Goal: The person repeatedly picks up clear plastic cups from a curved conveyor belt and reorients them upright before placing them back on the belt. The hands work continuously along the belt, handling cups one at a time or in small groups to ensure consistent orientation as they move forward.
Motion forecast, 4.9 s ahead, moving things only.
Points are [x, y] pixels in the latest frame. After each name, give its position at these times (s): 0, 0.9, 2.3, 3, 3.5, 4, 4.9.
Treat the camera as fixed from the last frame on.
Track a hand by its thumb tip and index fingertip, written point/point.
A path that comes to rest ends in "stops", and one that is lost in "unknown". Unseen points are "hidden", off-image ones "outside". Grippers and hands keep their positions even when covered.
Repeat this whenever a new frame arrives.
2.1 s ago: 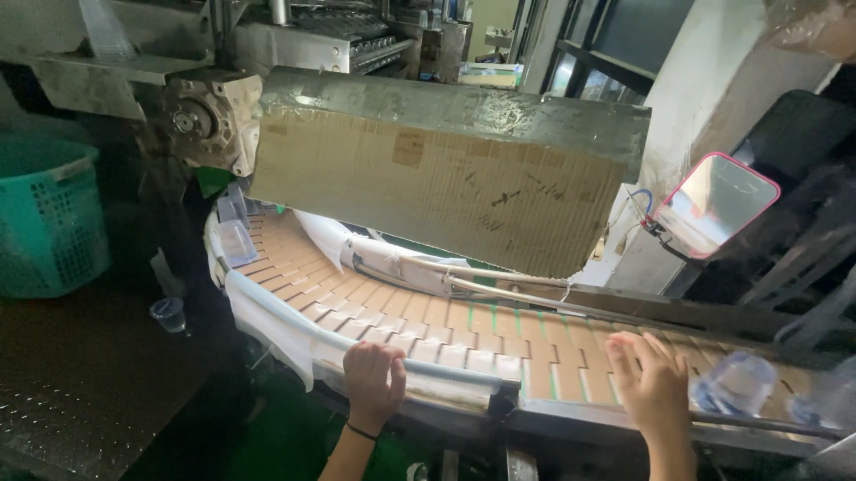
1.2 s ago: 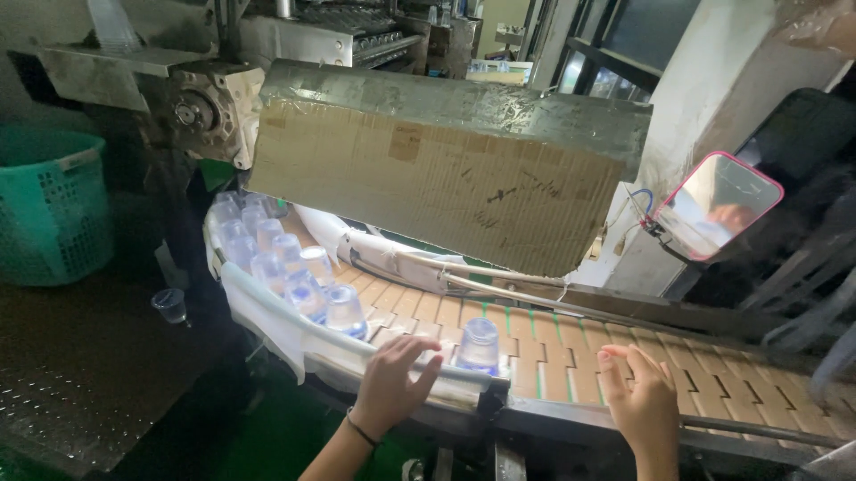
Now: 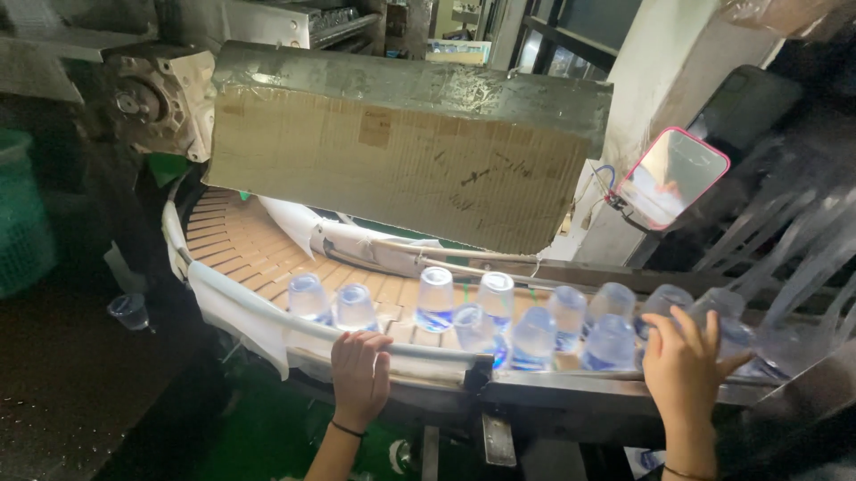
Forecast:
clear plastic cup with blue lid: hidden hidden hidden hidden [556, 346] [676, 302] [421, 330]
left hand: [382, 353]/[391, 342] [383, 352]/[389, 344] [249, 274]/[253, 267] [461, 295]/[460, 304] [307, 264]/[301, 259] [306, 268]/[299, 262] [287, 258]/[277, 257]
right hand: [644, 338]/[637, 322] [638, 297]/[641, 288] [619, 306]/[613, 303] [634, 306]/[625, 305] [573, 302]/[579, 286] [668, 300]/[694, 271] [441, 346]/[426, 312]

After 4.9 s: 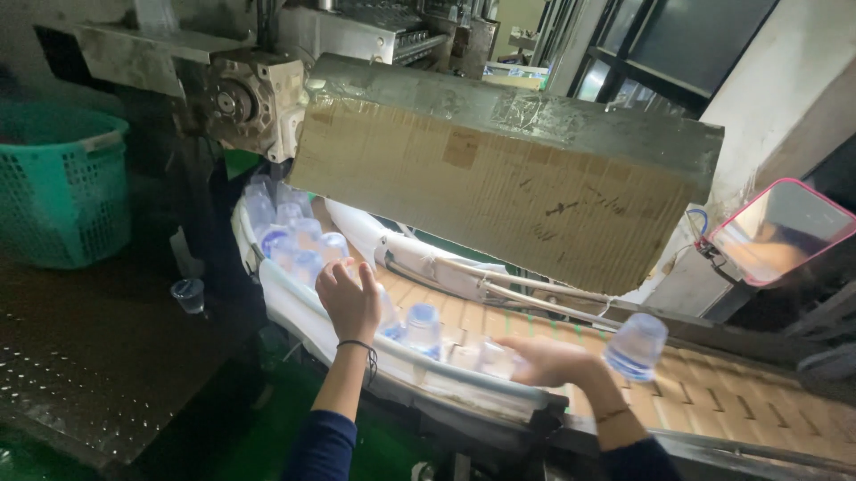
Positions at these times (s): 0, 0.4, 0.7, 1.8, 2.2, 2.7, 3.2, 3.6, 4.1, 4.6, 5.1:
clear plastic cup with blue lid: [490, 358] [586, 383] [586, 383] hidden hidden hidden hidden hidden hidden hidden hidden
clear plastic cup with blue lid: hidden hidden hidden [533, 368] [620, 386] [703, 383] outside hidden hidden hidden hidden
clear plastic cup with blue lid: hidden hidden hidden hidden hidden hidden hidden [318, 266] [383, 302] [549, 296] [453, 327]
left hand: [361, 267]/[349, 265] [361, 266]/[349, 267] [360, 267]/[349, 266] [361, 269]/[350, 270] [362, 266]/[352, 267] [366, 271]/[357, 270] [332, 275]/[321, 275] [476, 336]/[478, 331] [391, 314]/[393, 295] [533, 294]/[513, 259] [442, 284]/[423, 285]
right hand: [510, 378]/[493, 339] [592, 353]/[595, 313] [687, 386]/[668, 364] [629, 340]/[627, 325] [621, 373]/[628, 331] [702, 369]/[707, 355] [681, 373]/[683, 362] [701, 372]/[690, 360] [721, 369]/[710, 368] [704, 367]/[705, 371] [655, 362]/[660, 347]

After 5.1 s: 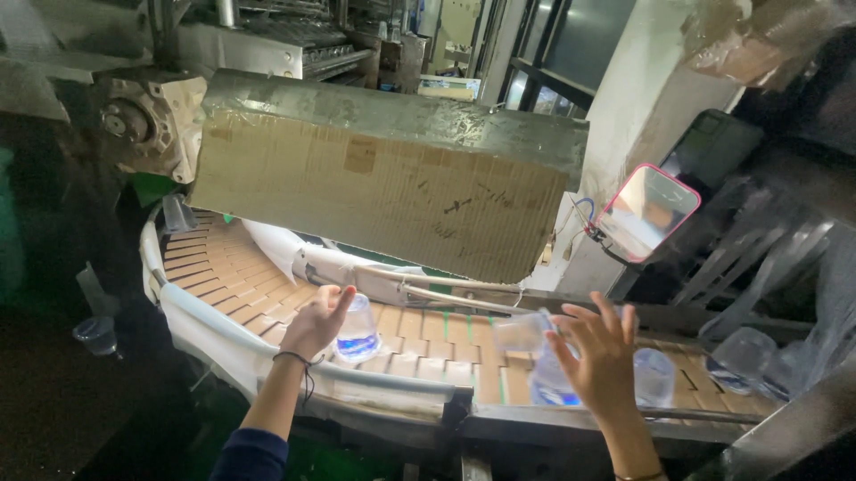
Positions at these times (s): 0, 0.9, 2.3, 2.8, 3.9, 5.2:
clear plastic cup with blue lid: [356, 329] [524, 358] hidden hidden hidden hidden
clear plastic cup with blue lid: hidden hidden [403, 353] [607, 353] [638, 338] hidden
left hand: [348, 288]/[338, 291] [317, 282]/[316, 281] [293, 282]/[283, 280] [295, 281]/[288, 282] [303, 284]/[293, 280] [398, 331]/[383, 309]
right hand: [551, 340]/[555, 326] [538, 356]/[549, 318] [536, 329]/[542, 314] [594, 368]/[612, 335] [568, 350]/[572, 333] [609, 334]/[605, 337]

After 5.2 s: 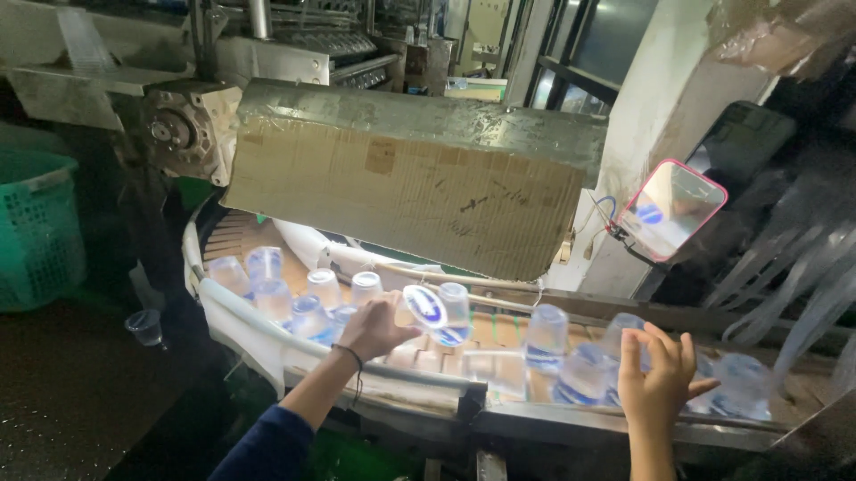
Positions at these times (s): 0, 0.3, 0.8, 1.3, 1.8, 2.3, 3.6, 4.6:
clear plastic cup with blue lid: [416, 309] [351, 257] [298, 288] [360, 306] [543, 365] [543, 365] hidden hidden
clear plastic cup with blue lid: hidden [306, 313] [492, 337] [676, 315] [586, 360] hidden hidden hidden
left hand: [416, 330]/[402, 308] [353, 255]/[357, 235] [319, 295]/[281, 282] [376, 309]/[350, 270] [374, 327]/[360, 291] [427, 344]/[428, 334] [299, 306]/[300, 303] [267, 300]/[280, 331]
right hand: [629, 335]/[625, 339] [629, 337]/[630, 341] [527, 356]/[507, 320] [687, 322]/[702, 282] [590, 356]/[586, 332] [620, 345]/[624, 336] [594, 357]/[599, 341] [604, 352]/[608, 339]

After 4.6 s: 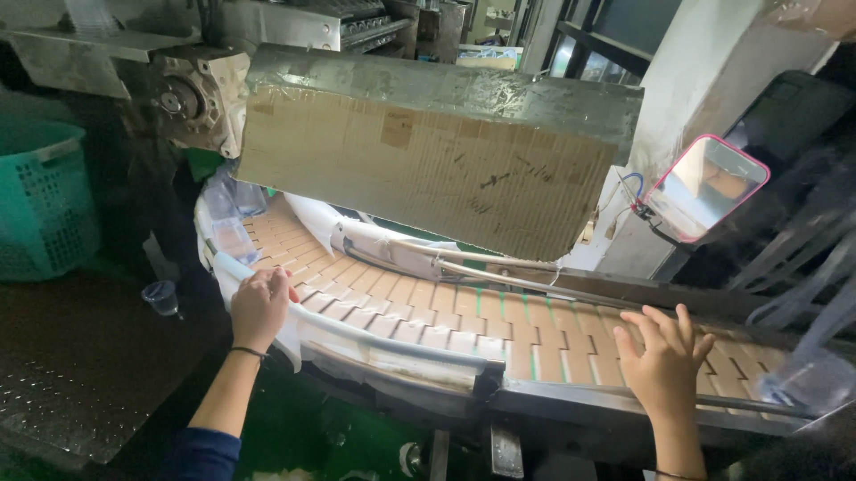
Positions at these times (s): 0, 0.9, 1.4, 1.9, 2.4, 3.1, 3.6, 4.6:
clear plastic cup with blue lid: hidden hidden [467, 295] [664, 307] [573, 335] [687, 339] hidden hidden
left hand: [281, 273]/[294, 304] [335, 267]/[346, 292] [305, 259]/[296, 253] [306, 258]/[304, 257] [307, 260]/[304, 262] [313, 259]/[306, 257] [308, 263]/[284, 257] [476, 322]/[458, 290]
right hand: [621, 333]/[625, 321] [623, 335]/[627, 324] [546, 308]/[547, 290] [660, 310]/[694, 292] [598, 320]/[608, 280] [593, 327]/[611, 309] [592, 328]/[603, 312] [642, 319]/[633, 320]

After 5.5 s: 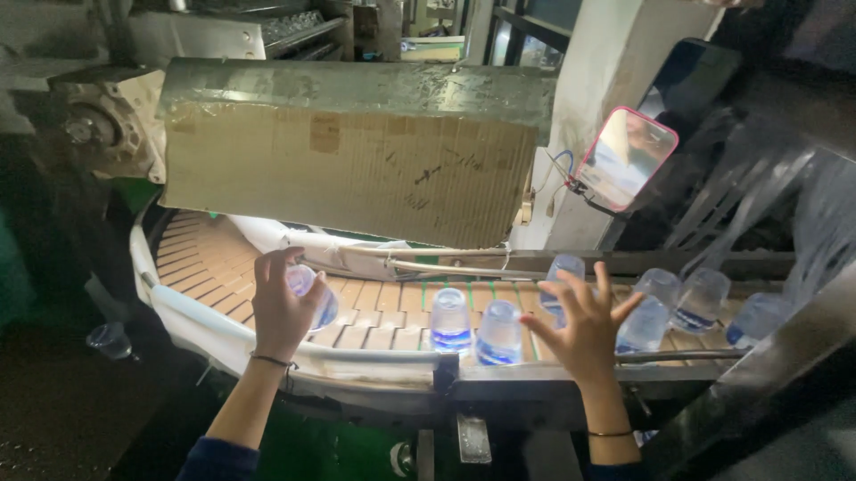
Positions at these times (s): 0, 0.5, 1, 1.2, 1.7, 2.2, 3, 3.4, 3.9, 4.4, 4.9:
clear plastic cup with blue lid: [309, 295] [487, 322] [487, 322] hidden hidden hidden hidden hidden hidden hidden hidden
clear plastic cup with blue lid: hidden hidden hidden [224, 293] [224, 293] [476, 280] [277, 247] [315, 314] [526, 316] [506, 319] [506, 319]
clear plastic cup with blue lid: hidden hidden hidden [278, 308] [278, 308] [545, 288] [603, 307] hidden hidden hidden hidden
left hand: [325, 279]/[307, 251] [359, 311]/[351, 283] [271, 298]/[255, 290] [364, 312]/[354, 302] [265, 272]/[278, 262] [472, 299]/[464, 272] [299, 267]/[280, 252] [328, 311]/[304, 277] [289, 289]/[275, 271] [327, 300]/[309, 285] [221, 266]/[217, 268]
right hand: [525, 313]/[544, 288] [526, 313]/[540, 288] [548, 305]/[553, 290] [542, 307]/[547, 294] [498, 308]/[499, 291] [555, 293]/[545, 289] [595, 297]/[602, 278] [524, 317]/[523, 293] [515, 319]/[540, 276] [527, 310]/[532, 291] [544, 294]/[548, 289]

